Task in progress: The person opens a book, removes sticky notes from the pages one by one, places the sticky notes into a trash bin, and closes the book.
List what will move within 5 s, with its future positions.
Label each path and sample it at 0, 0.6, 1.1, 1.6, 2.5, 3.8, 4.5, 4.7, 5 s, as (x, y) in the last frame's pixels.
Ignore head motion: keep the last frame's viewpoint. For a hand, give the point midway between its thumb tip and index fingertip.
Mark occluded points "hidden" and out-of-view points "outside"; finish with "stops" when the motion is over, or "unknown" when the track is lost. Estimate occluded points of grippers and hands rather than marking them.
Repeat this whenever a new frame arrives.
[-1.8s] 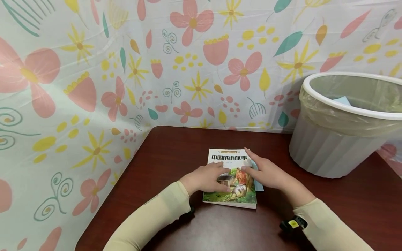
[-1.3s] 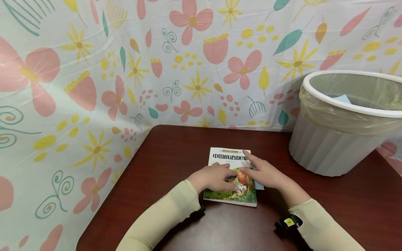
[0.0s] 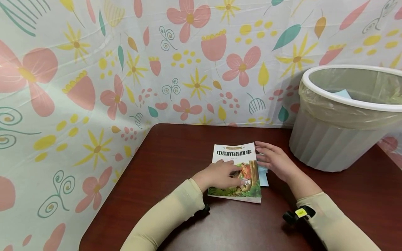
illustrated paperback book: (234, 173) (234, 171) (233, 172) (228, 172) (216, 169) stops
left hand: (251, 175) (252, 163) (245, 152) (230, 141) (193, 128) (196, 139) (210, 144) (213, 146) (217, 147)
right hand: (264, 144) (261, 145) (248, 147) (231, 148) (205, 171) (203, 193) (209, 186) (214, 184) (231, 173)

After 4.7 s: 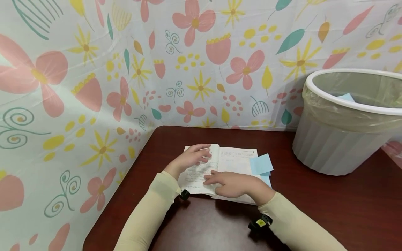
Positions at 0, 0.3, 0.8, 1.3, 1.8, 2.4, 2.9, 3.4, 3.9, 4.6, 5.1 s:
left hand: (216, 148) (220, 149) (231, 146) (244, 143) (252, 156) (254, 163) stops
right hand: (217, 186) (235, 175) (259, 156) (264, 151) (269, 148) (271, 154) (270, 156) (269, 158) stops

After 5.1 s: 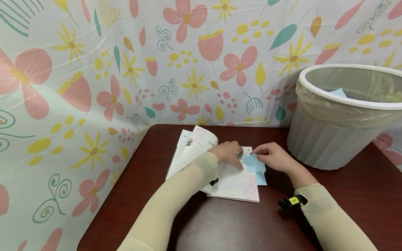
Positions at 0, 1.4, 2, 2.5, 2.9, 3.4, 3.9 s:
right hand: (261, 156) (262, 157) (262, 158) (262, 159) (261, 159) (261, 155) (262, 146)

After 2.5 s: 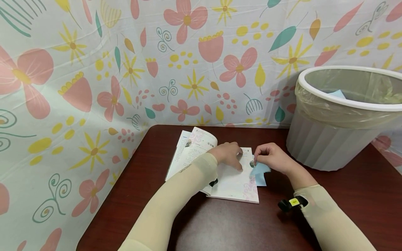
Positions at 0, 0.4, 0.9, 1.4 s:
light blue sticky note: (259, 169) (259, 168) (258, 166) (258, 159)
right hand: (261, 160) (260, 159) (260, 156) (261, 146)

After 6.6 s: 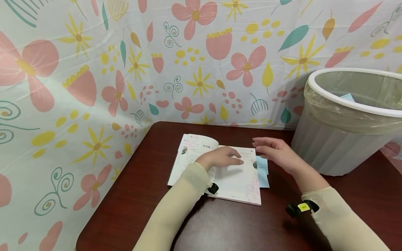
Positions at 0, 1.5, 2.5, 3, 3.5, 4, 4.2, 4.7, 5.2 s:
left hand: (249, 160) (250, 158) (243, 140) (229, 135) (212, 137) (200, 137) (197, 136) (196, 140) (208, 145)
right hand: (261, 144) (267, 152) (246, 142) (229, 144) (213, 158) (206, 174) (205, 181) (205, 188) (207, 192)

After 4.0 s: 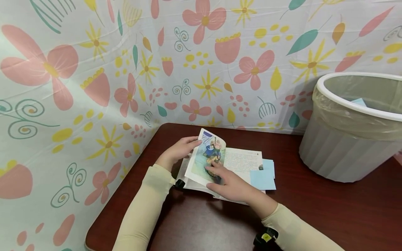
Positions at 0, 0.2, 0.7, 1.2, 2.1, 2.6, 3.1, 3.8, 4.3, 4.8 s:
left hand: (207, 139) (204, 138) (203, 141) (214, 147) (226, 153) (229, 153) (232, 152) (245, 147) (258, 153) (258, 165)
right hand: (212, 176) (211, 182) (211, 189) (212, 193) (216, 186) (232, 172) (260, 173) (269, 174) (270, 171) (273, 173)

